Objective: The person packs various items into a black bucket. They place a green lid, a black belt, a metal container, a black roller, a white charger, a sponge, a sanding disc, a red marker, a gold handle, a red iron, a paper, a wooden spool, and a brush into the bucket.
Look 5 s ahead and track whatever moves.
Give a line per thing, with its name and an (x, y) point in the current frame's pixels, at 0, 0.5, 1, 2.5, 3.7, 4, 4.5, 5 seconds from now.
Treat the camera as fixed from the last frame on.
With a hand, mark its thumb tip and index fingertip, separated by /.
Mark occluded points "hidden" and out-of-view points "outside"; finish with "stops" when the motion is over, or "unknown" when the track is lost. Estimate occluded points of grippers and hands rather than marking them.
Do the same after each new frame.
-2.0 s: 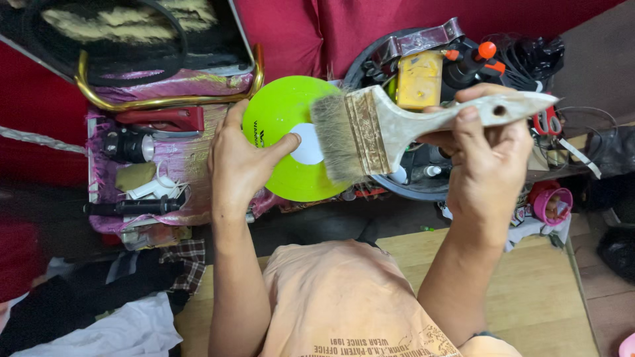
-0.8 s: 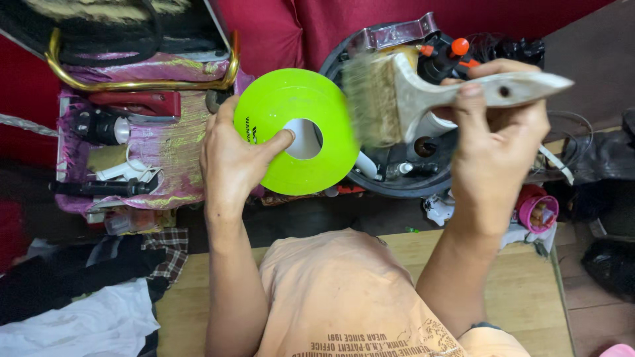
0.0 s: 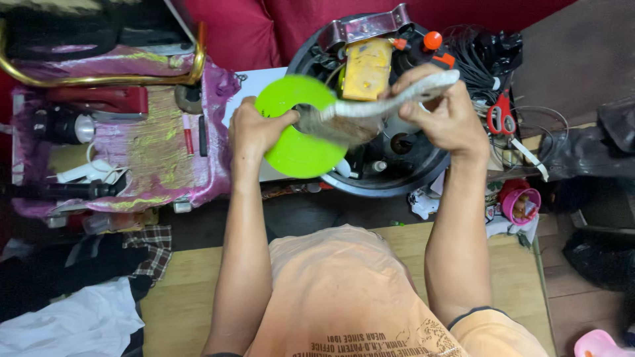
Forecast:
lime green disc lid with center hole: (302, 126) (331, 121) (346, 98) (345, 92) (328, 95) stops
wide paintbrush with white handle: (369, 111) (397, 83) (452, 89) (406, 128) (189, 164) (178, 165) (170, 151) (151, 139)
left hand: (295, 115)/(264, 107) (326, 110)/(296, 107) (341, 98)/(310, 93) (314, 82)/(304, 91) (117, 173)/(112, 172) (99, 178)/(95, 176) (84, 169)/(81, 168) (52, 137)/(49, 135)
right hand: (397, 111)/(400, 94) (425, 89)/(428, 75) (478, 69)/(482, 61) (376, 84)/(395, 77) (154, 127)/(161, 131) (148, 130)/(154, 135) (138, 113)/(147, 118) (124, 93)/(130, 95)

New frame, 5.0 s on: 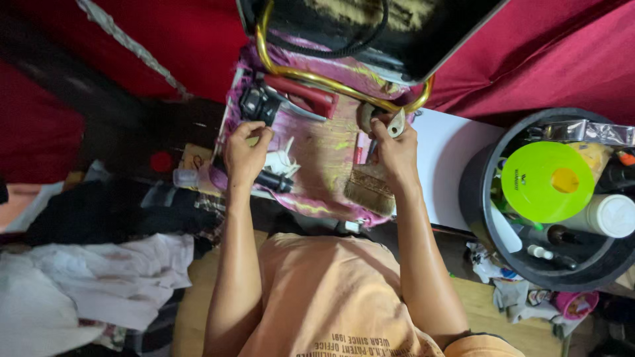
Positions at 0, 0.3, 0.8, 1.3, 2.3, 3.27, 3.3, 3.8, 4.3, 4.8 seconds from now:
wide paintbrush with white handle: (375, 173) (367, 146) (365, 102) (361, 90) (397, 98) (411, 185) (411, 187) (552, 172) (559, 183) (545, 199)
black toothed belt loop: (322, 12) (322, 12) (311, 6) (306, 5) (351, 11) (356, 105) (359, 106) (416, 165) (454, 183) (386, 150)
left hand: (270, 130)/(262, 124) (261, 99)/(259, 95) (263, 49)/(263, 53) (264, 46)/(263, 56) (271, 54)/(269, 53) (294, 69)/(300, 82) (293, 69)/(300, 84) (358, 132)/(355, 137) (394, 160)/(391, 159) (318, 150)/(322, 156)
right hand: (375, 121)/(374, 122) (369, 91)/(380, 85) (368, 50)/(399, 31) (372, 34)/(387, 20) (419, 48)/(432, 41) (431, 137)/(438, 133) (432, 140)/(439, 137) (588, 195)/(572, 190) (594, 209)/(578, 202) (571, 222)/(566, 227)

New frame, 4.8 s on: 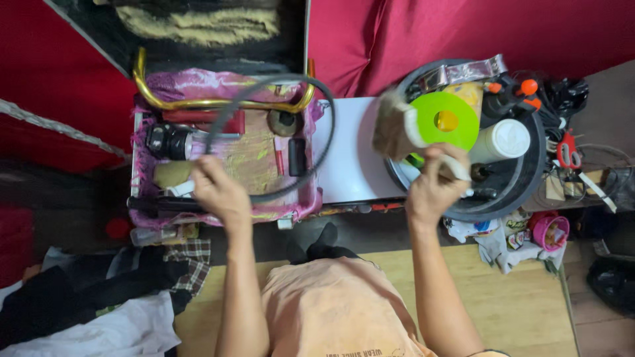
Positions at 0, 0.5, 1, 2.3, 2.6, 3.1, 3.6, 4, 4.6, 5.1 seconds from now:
wide paintbrush with white handle: (414, 136) (327, 161) (310, 169) hidden (317, 168) stops
black toothed belt loop: (270, 139) (229, 142) (241, 146) (406, 136) (442, 133) (488, 130) (480, 94) (463, 97) (459, 99) (466, 92)
left hand: (204, 157)/(218, 162) (147, 172)/(171, 176) (157, 172)/(179, 176) (353, 124)/(363, 144) (403, 115)/(406, 138) (441, 101)/(446, 103) (451, 63)/(449, 54) (429, 69)/(420, 47) (427, 75)/(415, 61) (393, 114)/(386, 110)
right hand: (433, 148)/(431, 153) (316, 160)/(323, 159) (297, 171)/(317, 163) (503, 128)/(480, 157) (543, 123)/(515, 149) (603, 121)/(584, 113) (566, 92)/(555, 89) (546, 92)/(539, 87) (543, 98)/(546, 92) (508, 107)/(514, 96)

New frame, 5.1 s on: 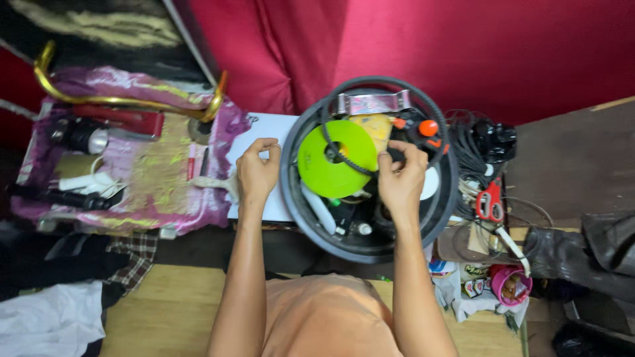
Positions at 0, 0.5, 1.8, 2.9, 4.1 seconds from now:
black headlamp with silver reflector: (79, 135) (79, 135) (79, 135) (88, 133) (105, 147)
left hand: (276, 145)/(274, 141) (163, 169)/(166, 165) (67, 167)/(61, 160) (74, 141)/(75, 139) (72, 151)/(72, 143)
right hand: (384, 154)/(393, 144) (251, 171)/(257, 163) (158, 180)/(168, 174) (104, 146)/(120, 139) (101, 176)/(142, 133)

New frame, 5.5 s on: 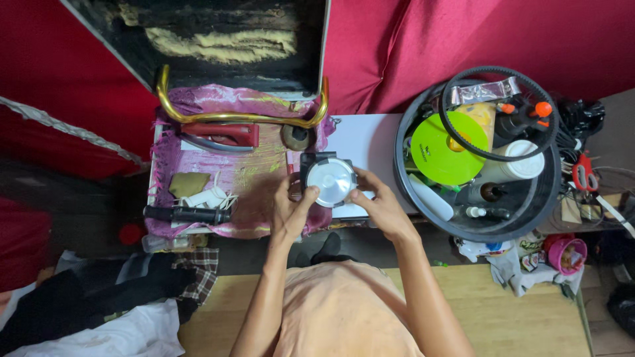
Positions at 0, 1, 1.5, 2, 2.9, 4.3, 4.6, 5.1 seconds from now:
black headlamp with silver reflector: (328, 180) (370, 222) (441, 217) (478, 195) (510, 190) (473, 191) (462, 194) (461, 197)
left hand: (316, 189)/(305, 177) (354, 228)/(340, 220) (411, 249)/(413, 186) (475, 193)/(449, 195) (467, 191)/(444, 179) (426, 206)/(405, 177) (426, 206)/(404, 178) (428, 209)/(406, 182)
right hand: (346, 194)/(353, 167) (391, 237)/(387, 230) (458, 257)/(470, 196) (498, 203)/(494, 196) (503, 210)/(523, 185) (470, 214)/(488, 184) (461, 217)/(478, 185) (459, 221)/(479, 182)

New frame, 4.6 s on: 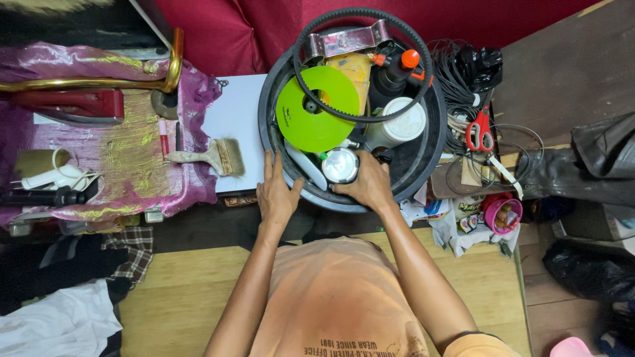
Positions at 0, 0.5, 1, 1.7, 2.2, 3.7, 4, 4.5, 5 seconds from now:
black cylindrical roller: (44, 197) (44, 197) (44, 197) (44, 197) (54, 197) (128, 158) (193, 163) (300, 163) (384, 153)
left hand: (301, 181)/(276, 152) (302, 184)/(278, 156) (249, 175)/(239, 159) (79, 183)/(71, 176) (4, 192)/outside (65, 156)/(56, 146) (137, 162)/(130, 152) (246, 161)/(243, 156) (316, 151)/(302, 129)
right hand: (335, 189)/(355, 155) (332, 194)/(354, 152) (302, 175)/(317, 156) (126, 186)/(137, 170) (102, 205)/(115, 198) (186, 162)/(198, 162) (248, 167)/(255, 167) (352, 162)/(348, 160) (439, 160)/(443, 148)

